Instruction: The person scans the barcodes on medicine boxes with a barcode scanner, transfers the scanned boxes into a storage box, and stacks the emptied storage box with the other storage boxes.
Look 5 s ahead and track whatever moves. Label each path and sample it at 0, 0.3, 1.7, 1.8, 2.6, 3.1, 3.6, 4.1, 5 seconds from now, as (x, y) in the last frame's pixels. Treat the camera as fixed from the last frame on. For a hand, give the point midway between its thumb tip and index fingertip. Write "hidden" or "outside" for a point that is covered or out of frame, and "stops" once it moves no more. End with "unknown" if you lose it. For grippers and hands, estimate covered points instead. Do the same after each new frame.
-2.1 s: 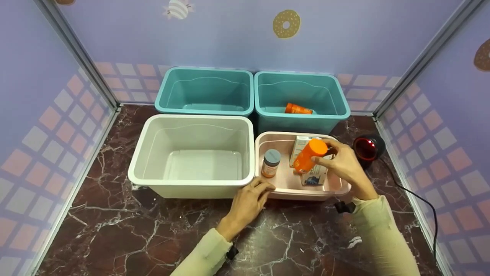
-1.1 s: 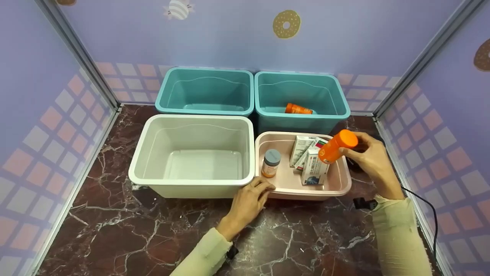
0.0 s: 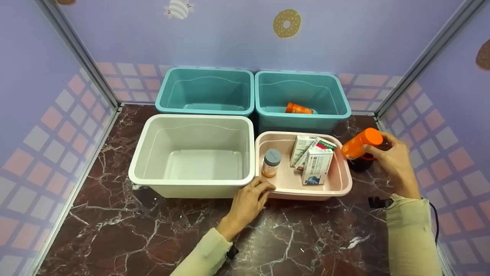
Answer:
orange bottle with orange cap: (361, 143) (365, 145) (368, 148) (369, 148) (371, 149) (372, 149) (372, 150) (370, 145) (364, 129)
right hand: (364, 137) (368, 138) (373, 140) (373, 140) (375, 140) (377, 140) (376, 140) (375, 136) (368, 122)

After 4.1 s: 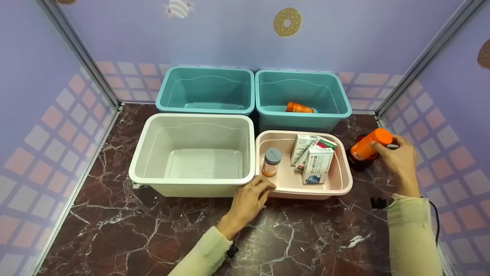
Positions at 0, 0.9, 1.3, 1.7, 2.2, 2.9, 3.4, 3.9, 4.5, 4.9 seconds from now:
orange bottle with orange cap: (371, 144) (364, 128) (363, 124) (359, 117) (355, 109) (348, 103) (344, 100) (340, 99) (335, 102) (333, 103)
right hand: (376, 135) (369, 121) (367, 116) (363, 109) (358, 102) (351, 96) (346, 93) (341, 93) (335, 96) (333, 99)

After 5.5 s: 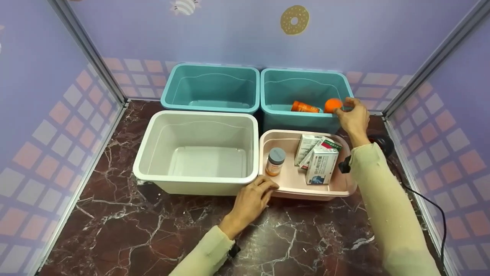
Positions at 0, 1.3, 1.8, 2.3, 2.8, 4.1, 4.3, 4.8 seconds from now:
right hand: (338, 100) (336, 107) (331, 112) (328, 116) (324, 121) (297, 143) (292, 146) (283, 152)

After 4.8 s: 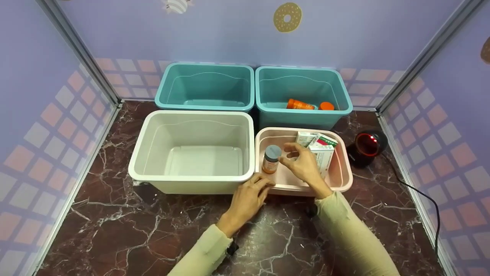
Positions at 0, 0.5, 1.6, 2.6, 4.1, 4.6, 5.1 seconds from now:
white bottle with grey cap: (271, 159) (271, 159) (270, 159) (271, 159) (295, 151) (308, 147) (318, 142)
right hand: (279, 149) (275, 150) (271, 152) (272, 153) (295, 143) (310, 138) (320, 133)

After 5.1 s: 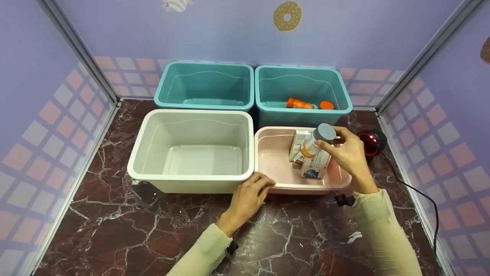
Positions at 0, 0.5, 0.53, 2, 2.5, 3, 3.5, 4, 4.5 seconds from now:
white bottle with grey cap: (318, 141) (333, 137) (334, 137) (366, 140) (368, 143) stops
right hand: (319, 132) (336, 128) (337, 128) (371, 131) (373, 133) stops

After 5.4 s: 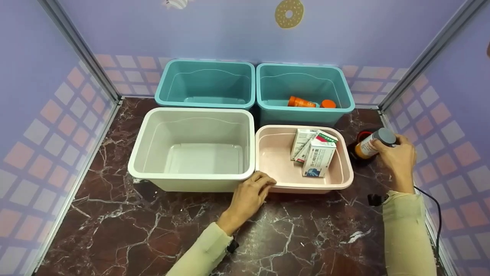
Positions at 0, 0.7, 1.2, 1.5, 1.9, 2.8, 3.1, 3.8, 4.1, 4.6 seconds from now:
white bottle with grey cap: (374, 143) (377, 143) (375, 141) (374, 140) (372, 135) (367, 119) (364, 115) (359, 105) (354, 101) (347, 96)
right hand: (380, 135) (385, 134) (382, 134) (381, 131) (378, 128) (372, 112) (369, 108) (363, 98) (358, 94) (350, 90)

